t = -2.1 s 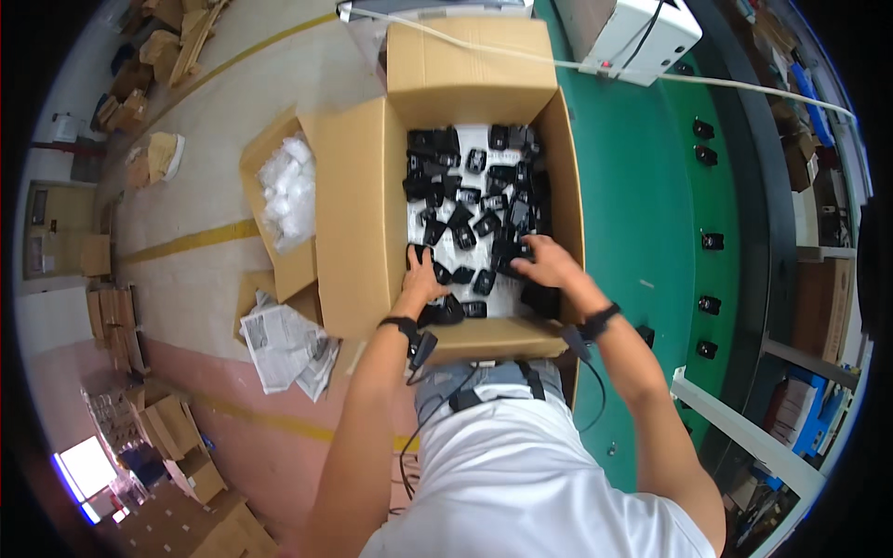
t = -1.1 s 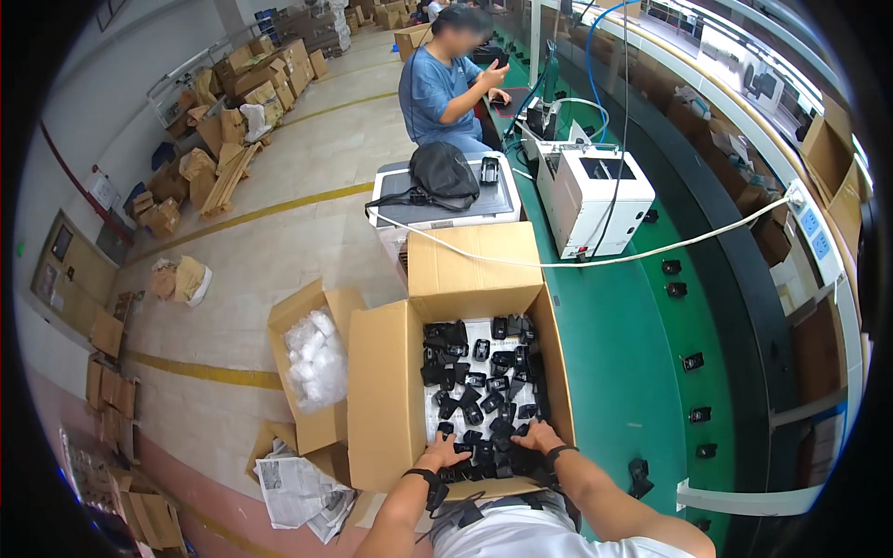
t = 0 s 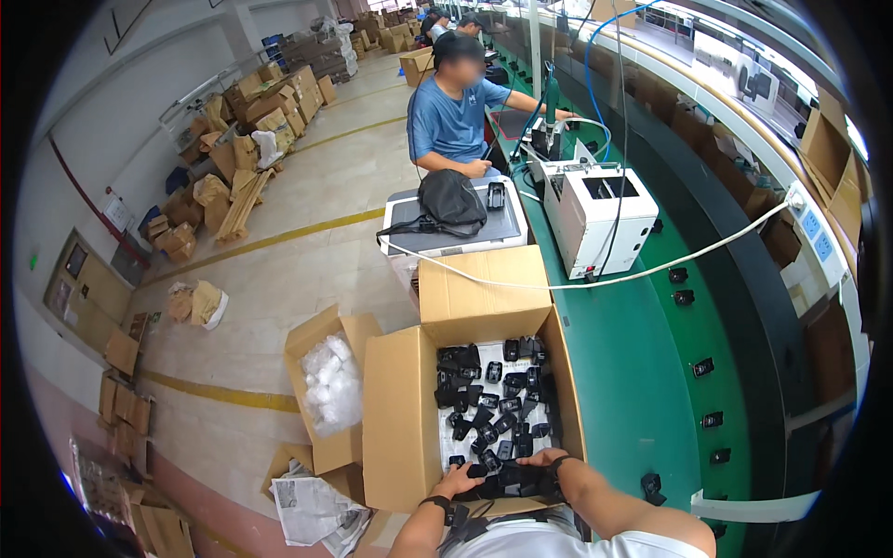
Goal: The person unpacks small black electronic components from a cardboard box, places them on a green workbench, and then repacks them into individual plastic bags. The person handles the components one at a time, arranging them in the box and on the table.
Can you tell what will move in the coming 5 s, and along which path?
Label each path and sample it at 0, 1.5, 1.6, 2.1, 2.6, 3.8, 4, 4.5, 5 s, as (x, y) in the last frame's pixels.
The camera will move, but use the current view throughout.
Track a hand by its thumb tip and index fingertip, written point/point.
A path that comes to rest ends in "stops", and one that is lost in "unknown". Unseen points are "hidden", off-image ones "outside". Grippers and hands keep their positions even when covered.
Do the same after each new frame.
bunch of black plastic components: (504, 477) (493, 478) (493, 479) (488, 484) (487, 480) (475, 453) (482, 437) (621, 423) (623, 430)
left hand: (485, 479)/(469, 462) (483, 478)/(460, 467) (483, 478)/(462, 468) (477, 470)/(461, 469) (485, 469)/(459, 465) (468, 447)/(438, 443) (476, 429)/(445, 422) (623, 413)/(606, 389) (608, 455)/(612, 429)
right hand: (514, 462)/(537, 463) (507, 456)/(508, 472) (506, 456)/(505, 472) (492, 457)/(486, 478) (496, 455)/(487, 476) (484, 438)/(468, 457) (495, 422)/(476, 441) (649, 405)/(635, 406) (648, 421)/(664, 412)

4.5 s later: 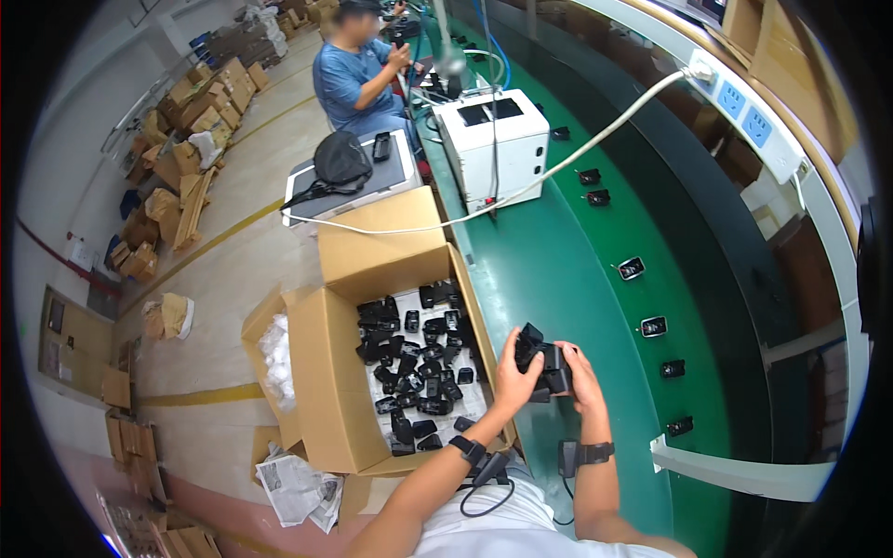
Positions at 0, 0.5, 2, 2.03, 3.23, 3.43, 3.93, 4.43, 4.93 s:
bunch of black plastic components: (543, 365) (555, 372) (563, 365) stops
bunch of black plastic components: hidden hidden (421, 359) (423, 358) (442, 422) (443, 426) (447, 420) (434, 420) (437, 422)
left hand: (539, 355)/(518, 329) (536, 402)/(534, 373) (414, 332)/(402, 330) (413, 331)/(400, 326) (425, 410)/(420, 403) (427, 418)/(420, 408) (432, 415)/(424, 404) (423, 408)/(424, 417) (415, 411)/(423, 424)
right hand: (567, 345)/(556, 346) (583, 361)/(602, 350) (427, 320)/(427, 302) (429, 318)/(430, 298) (446, 402)/(459, 415) (444, 406)/(462, 411) (451, 401)/(465, 411) (441, 399)/(460, 413) (442, 400)/(450, 414)

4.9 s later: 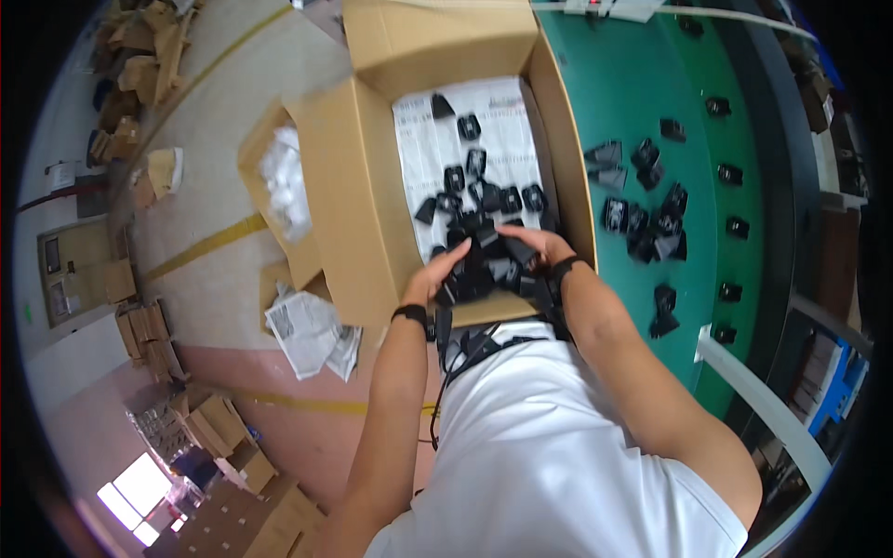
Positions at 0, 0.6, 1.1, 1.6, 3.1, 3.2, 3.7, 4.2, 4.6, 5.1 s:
bunch of black plastic components: (488, 254) (492, 231) (637, 165) (640, 195) (640, 195) (640, 195) (640, 195) (640, 195) hidden hidden
bunch of black plastic components: hidden hidden hidden hidden (494, 268) (497, 269) (513, 264) (513, 250) (629, 209) (641, 225)
left hand: (467, 241)/(466, 254) (494, 223)/(481, 223) (639, 188)/(619, 156) (503, 205)/(493, 189) (479, 241)/(477, 263) (486, 246)/(480, 263) (493, 233)/(508, 258) (497, 204)/(512, 221) (625, 155)/(632, 182) (600, 172)/(586, 167)
right hand: (500, 228)/(503, 245) (492, 193)/(483, 217) (647, 175)/(646, 149) (666, 215)/(672, 201) (490, 257)/(509, 245) (494, 258)/(514, 244) (512, 238)/(517, 260) (524, 206)/(510, 230) (670, 183)/(646, 190) (693, 229)/(688, 221)

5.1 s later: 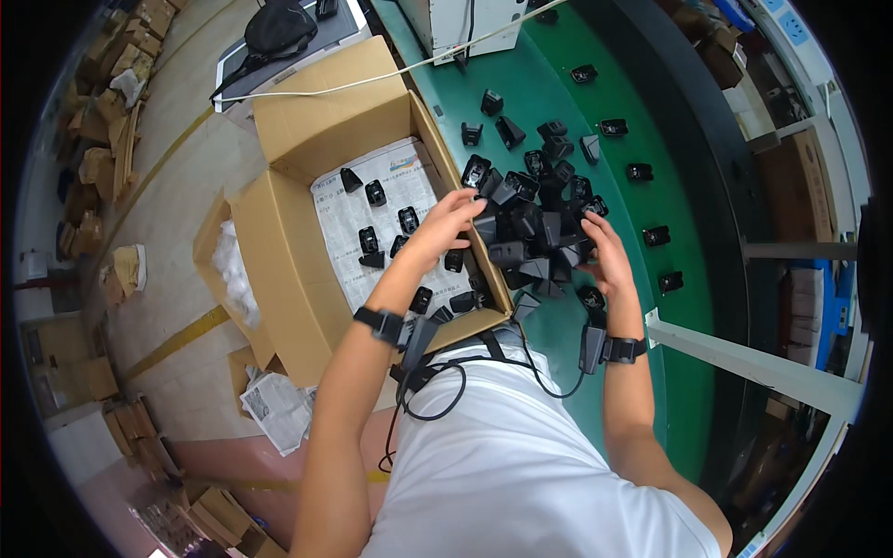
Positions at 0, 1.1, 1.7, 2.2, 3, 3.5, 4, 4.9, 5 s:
bunch of black plastic components: (532, 234) (516, 219) (516, 219) (516, 219) (516, 219) (516, 219) (516, 219) hidden hidden
bunch of black plastic components: hidden (446, 305) (444, 311) (446, 315) (447, 308) (440, 320) (420, 315) (542, 213) (548, 230)
left hand: (472, 200)/(467, 200) (421, 293)/(410, 271) (415, 307)/(400, 313) (421, 308)/(408, 318) (427, 296)/(423, 309) (425, 302)/(424, 319) (393, 285)/(415, 308) (527, 206)/(509, 204) (534, 223)/(512, 209)
right hand: (586, 220)/(585, 215) (447, 275)/(457, 257) (452, 300)/(473, 283) (447, 305)/(476, 293) (440, 283)/(465, 289) (424, 290)/(436, 306) (417, 289)/(415, 303) (571, 222)/(567, 203) (584, 227)/(581, 211)

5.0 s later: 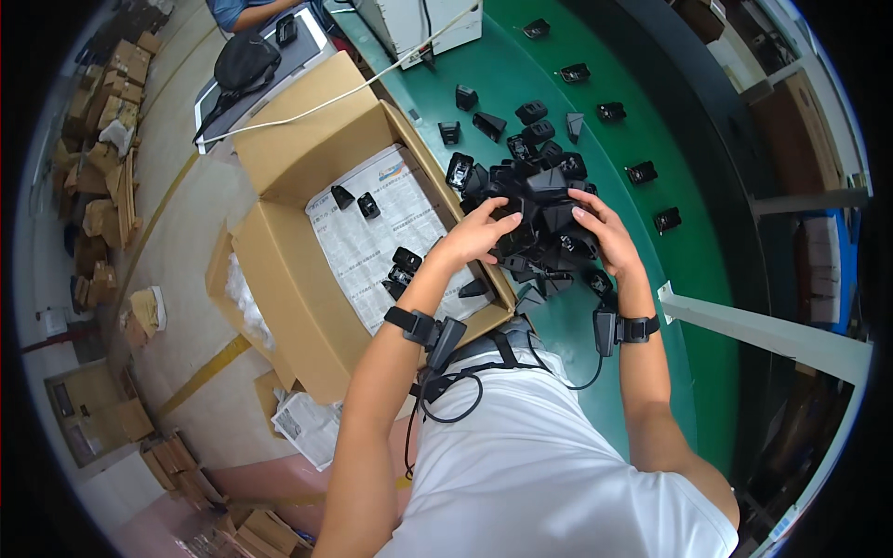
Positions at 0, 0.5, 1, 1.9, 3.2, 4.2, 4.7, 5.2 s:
bunch of black plastic components: (406, 271) (406, 271) (397, 273) (427, 312) (433, 326) (418, 276) (551, 197) (516, 185)
left hand: (522, 213)/(501, 201) (406, 266)/(396, 259) (419, 289)/(405, 275) (425, 310)/(413, 324) (426, 316)/(434, 320) (404, 252)/(418, 258) (542, 204)/(527, 176) (421, 253)/(416, 241)
right hand: (575, 209)/(571, 192) (571, 195)/(570, 185) (410, 273)/(414, 260) (435, 298)/(455, 296) (429, 323)/(436, 332) (423, 265)/(421, 268) (563, 206)/(573, 180) (523, 164)/(530, 143)

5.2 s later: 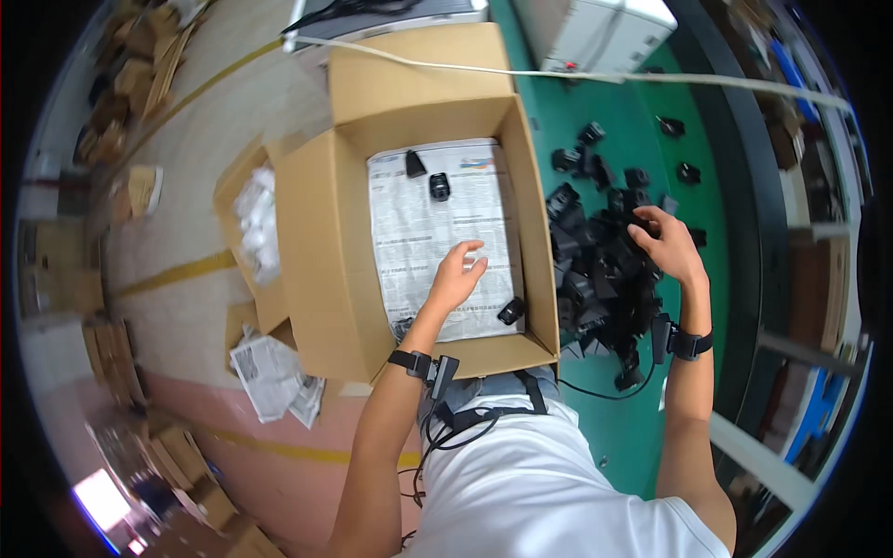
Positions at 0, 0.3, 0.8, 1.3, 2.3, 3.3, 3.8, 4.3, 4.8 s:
pair of black plastic components: (427, 176) (427, 176) (419, 187) (440, 239) (601, 186) hidden hidden hidden hidden
black plastic component: (403, 329) (403, 329) (403, 329) (403, 329) (474, 317) hidden hidden hidden hidden
newspaper liner sheet: (444, 241) (444, 241) (444, 241) (444, 241) (444, 241) (444, 241) (452, 235) (460, 230) (430, 255)
left hand: (484, 263)/(479, 248) (448, 301)/(441, 289) (496, 339)/(512, 327) (490, 336)/(493, 318) (477, 308)/(471, 297) (458, 260)/(454, 238) (414, 289)/(405, 271) (413, 277)/(406, 268) (393, 291)/(385, 271)
right hand: (630, 231)/(638, 212) (490, 174)/(493, 158) (427, 206)/(412, 191) (440, 257)/(432, 248) (601, 199)/(600, 176) (620, 298)/(617, 285) (505, 355)/(504, 336) (516, 335)/(518, 329) (503, 335)/(504, 330)

